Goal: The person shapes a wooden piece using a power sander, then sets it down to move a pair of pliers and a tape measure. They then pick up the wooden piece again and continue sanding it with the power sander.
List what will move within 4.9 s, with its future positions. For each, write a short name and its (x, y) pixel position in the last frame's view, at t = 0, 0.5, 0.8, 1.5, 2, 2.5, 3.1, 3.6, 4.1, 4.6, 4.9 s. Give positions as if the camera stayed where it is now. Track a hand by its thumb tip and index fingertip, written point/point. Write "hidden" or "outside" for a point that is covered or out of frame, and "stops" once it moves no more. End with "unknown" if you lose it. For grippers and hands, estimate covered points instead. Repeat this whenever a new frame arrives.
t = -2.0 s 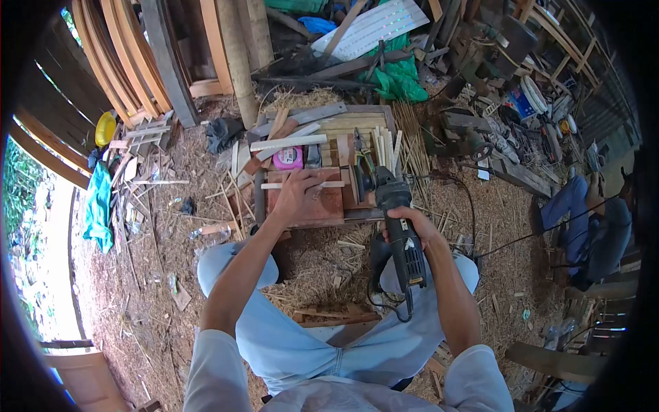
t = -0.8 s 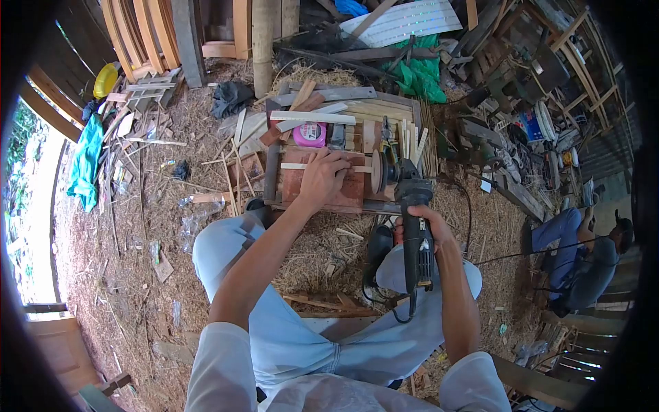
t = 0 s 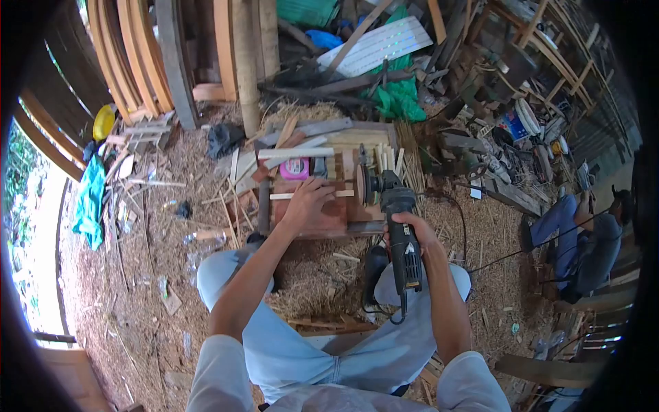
black angle grinder with sanding disc: (402, 225) (411, 216) (410, 217) (403, 225) (396, 227) (395, 226) (395, 227) (396, 227) (423, 208) (444, 207) (450, 212)
thin pale wooden strip: (312, 195) (325, 184) (313, 193) (307, 200) (312, 197) (310, 197) (311, 198) (311, 198) (297, 162) stops
left hand: (330, 195)/(331, 186) (322, 175)/(318, 159) (297, 187)/(275, 166) (322, 199)/(325, 189) (329, 195)/(331, 189) (330, 197)/(332, 191) (329, 199)/(332, 193) (328, 197)/(330, 193) (313, 164)/(317, 155) (395, 195)/(387, 189) (395, 195)/(387, 190)
right hand: (395, 214)/(388, 223) (407, 205)/(399, 211) (405, 204)/(398, 210) (396, 214)/(390, 224) (389, 218)/(384, 227) (388, 217)/(383, 225) (388, 217)/(383, 224) (390, 217)/(384, 225) (422, 192)/(412, 202) (446, 190)/(434, 198) (453, 196)/(441, 203)

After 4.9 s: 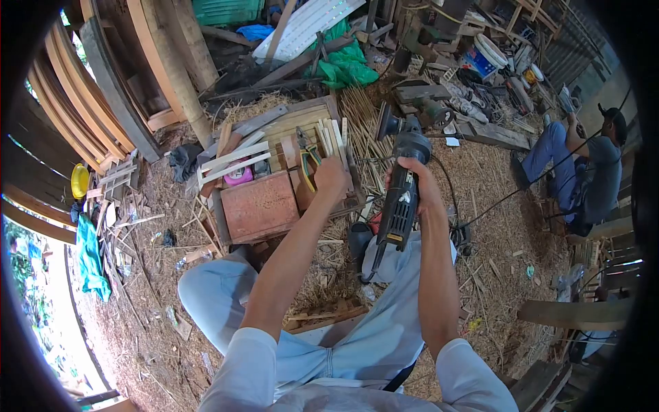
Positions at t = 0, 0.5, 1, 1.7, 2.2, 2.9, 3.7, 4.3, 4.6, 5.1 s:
black angle grinder with sanding disc: (405, 175) (404, 177) (361, 196) (346, 206) (346, 207) (348, 208) (353, 187) (353, 200) (349, 204) (344, 206)
thin pale wooden strip: hidden (334, 164) (257, 199) (259, 192) (261, 195) (261, 196) (246, 164) (256, 199) stops
left hand: (346, 169)/(337, 167) (334, 158)/(323, 166) (228, 208)/(229, 201) (267, 191)/(269, 184) (269, 193)/(270, 186) (270, 194)/(270, 187) (232, 161)/(236, 163) (264, 197)/(258, 188) (268, 192)/(268, 182) (268, 190)/(269, 184)
right hand: (401, 157)/(392, 167) (399, 160)/(391, 169) (352, 185)/(348, 192) (335, 199)/(336, 207) (334, 199)/(334, 207) (335, 200)/(336, 207) (345, 175)/(340, 187) (343, 188)/(338, 199) (338, 195)/(335, 203) (332, 199)/(331, 206)

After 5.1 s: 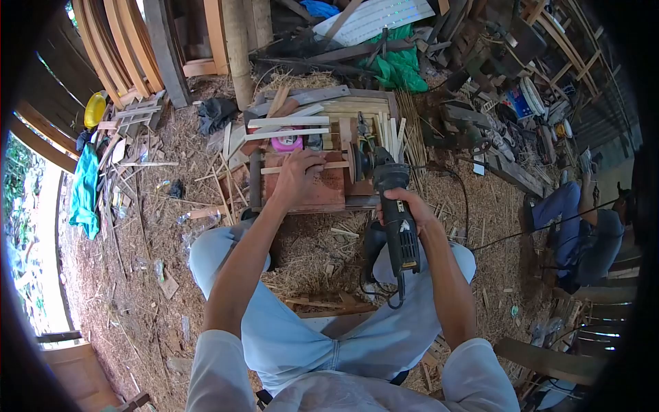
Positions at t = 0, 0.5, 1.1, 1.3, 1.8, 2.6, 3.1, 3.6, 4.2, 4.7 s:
black angle grinder with sanding disc: (395, 202) (396, 202) (395, 199) (400, 191) (423, 178) (462, 192) (414, 195) (400, 201) stops
thin pale wooden strip: (305, 167) (305, 167) (305, 167) (301, 157) (288, 128) stops
thin pale wooden strip: hidden hidden hidden hidden hidden (382, 151) (306, 165) stops
left hand: (319, 166)/(322, 160) (319, 166)/(322, 160) (319, 168)/(321, 160) (309, 156)/(312, 147) (301, 131)/(302, 122) (382, 170)/(373, 167) (267, 161)/(267, 149) (319, 169)/(324, 155) (318, 167)/(324, 160) (319, 168)/(322, 163)
right hand: (388, 192)/(381, 199) (388, 188)/(383, 195) (387, 186)/(381, 196) (392, 177)/(384, 188) (423, 162)/(408, 174) (468, 175)/(452, 181) (411, 180)/(399, 189) (392, 189)/(386, 196) (390, 189)/(382, 195) (391, 193)/(384, 200)

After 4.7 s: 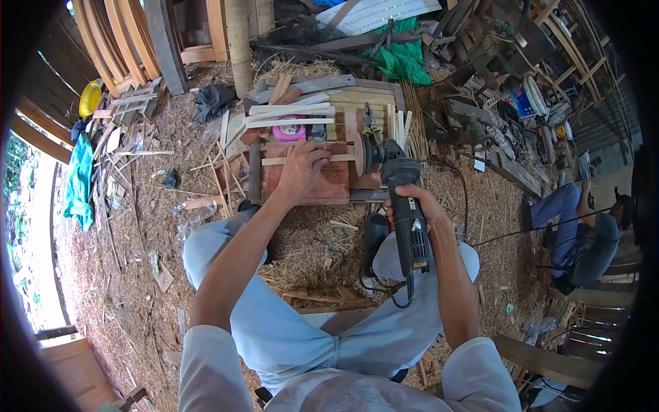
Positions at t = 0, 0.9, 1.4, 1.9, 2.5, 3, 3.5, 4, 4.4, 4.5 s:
black angle grinder with sanding disc: (406, 200) (406, 193) (409, 192) (413, 195) (410, 196) (405, 198) (405, 197) (386, 175) (361, 179) (360, 178)
thin pale wooden strip: (309, 160) (307, 158) (293, 143) (296, 140) (311, 160) (311, 165) (310, 165) (294, 165) (301, 170) (301, 169)
left hand: (323, 160)/(327, 155) (321, 158)/(324, 148) (279, 140)/(278, 134) (294, 140)/(298, 130) (305, 160)/(311, 152) (310, 167)/(313, 156) (309, 168)/(312, 157) (286, 174)/(286, 161) (288, 175)/(289, 167) (288, 175)/(289, 168)
right hand: (398, 188)/(391, 195) (403, 181)/(391, 190) (404, 177)/(395, 185) (409, 181)/(401, 191) (403, 183)/(393, 191) (397, 187)/(389, 195) (398, 184)/(391, 192) (377, 193)/(393, 169) (354, 200)/(377, 169) (352, 200)/(376, 172)

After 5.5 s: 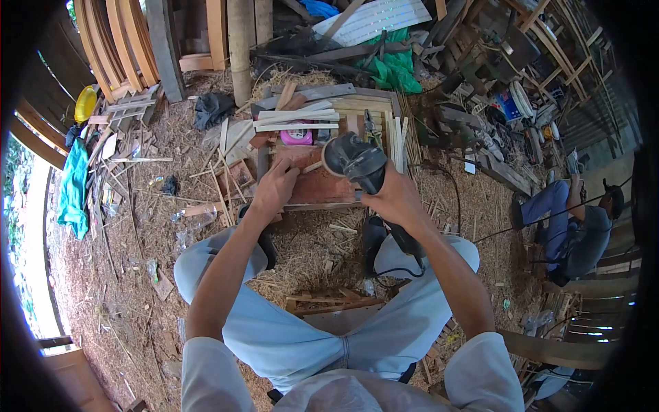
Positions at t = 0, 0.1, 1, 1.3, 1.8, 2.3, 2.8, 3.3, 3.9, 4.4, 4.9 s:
black angle grinder with sanding disc: (371, 174) (369, 173) (373, 174) (381, 172) (396, 172) (373, 173) (419, 174) (413, 203) (406, 205) (405, 205) (426, 185)
thin pale wooden strip: (312, 167) (311, 167) (316, 170) (318, 170) (319, 168) (316, 169) (320, 167) (310, 167) (312, 169) (312, 169) (296, 112)
left hand: (293, 175)/(296, 171) (293, 176)/(296, 171) (303, 176)/(304, 168) (303, 177)/(304, 166) (301, 176)/(306, 166) (302, 173)/(303, 170) (308, 170)/(312, 161) (321, 168)/(325, 156) (320, 167)/(321, 160) (320, 168)/(322, 163) (306, 124)/(308, 114)
right hand: (365, 194)/(382, 164) (365, 194)/(381, 163) (368, 193)/(385, 167) (376, 190)/(395, 166) (390, 189)/(408, 164) (367, 194)/(386, 166) (408, 180)/(418, 165) (409, 194)/(401, 200) (400, 195)/(391, 205) (401, 194)/(391, 201) (416, 176)/(414, 175)

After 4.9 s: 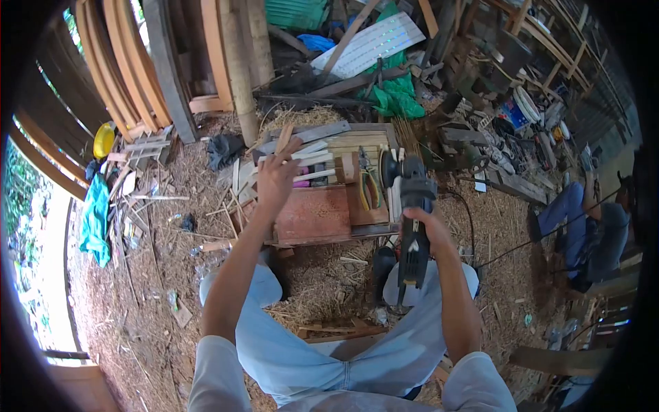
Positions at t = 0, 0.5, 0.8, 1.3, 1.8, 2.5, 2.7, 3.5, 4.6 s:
black angle grinder with sanding disc: (416, 218) (453, 200) (458, 204) (443, 208) (404, 228) (401, 233) (401, 232) (401, 229) (405, 233)
thin pale wooden strip: hidden hidden (384, 175) (358, 166) (311, 200) stops
left hand: (298, 169)/(299, 160) (385, 182)/(381, 179) (388, 176)/(383, 174) (355, 168)/(361, 155) (321, 202)/(327, 190) (324, 202)/(323, 198) (322, 202)/(324, 198) (322, 203)/(324, 200) (322, 199)/(327, 191)
right hand: (405, 211)/(405, 209) (441, 197)/(452, 192) (449, 203)/(462, 197) (433, 208)/(441, 200) (395, 218)/(390, 225) (393, 223)/(388, 230) (393, 223)/(388, 229) (393, 219)/(387, 225) (398, 220)/(391, 228)

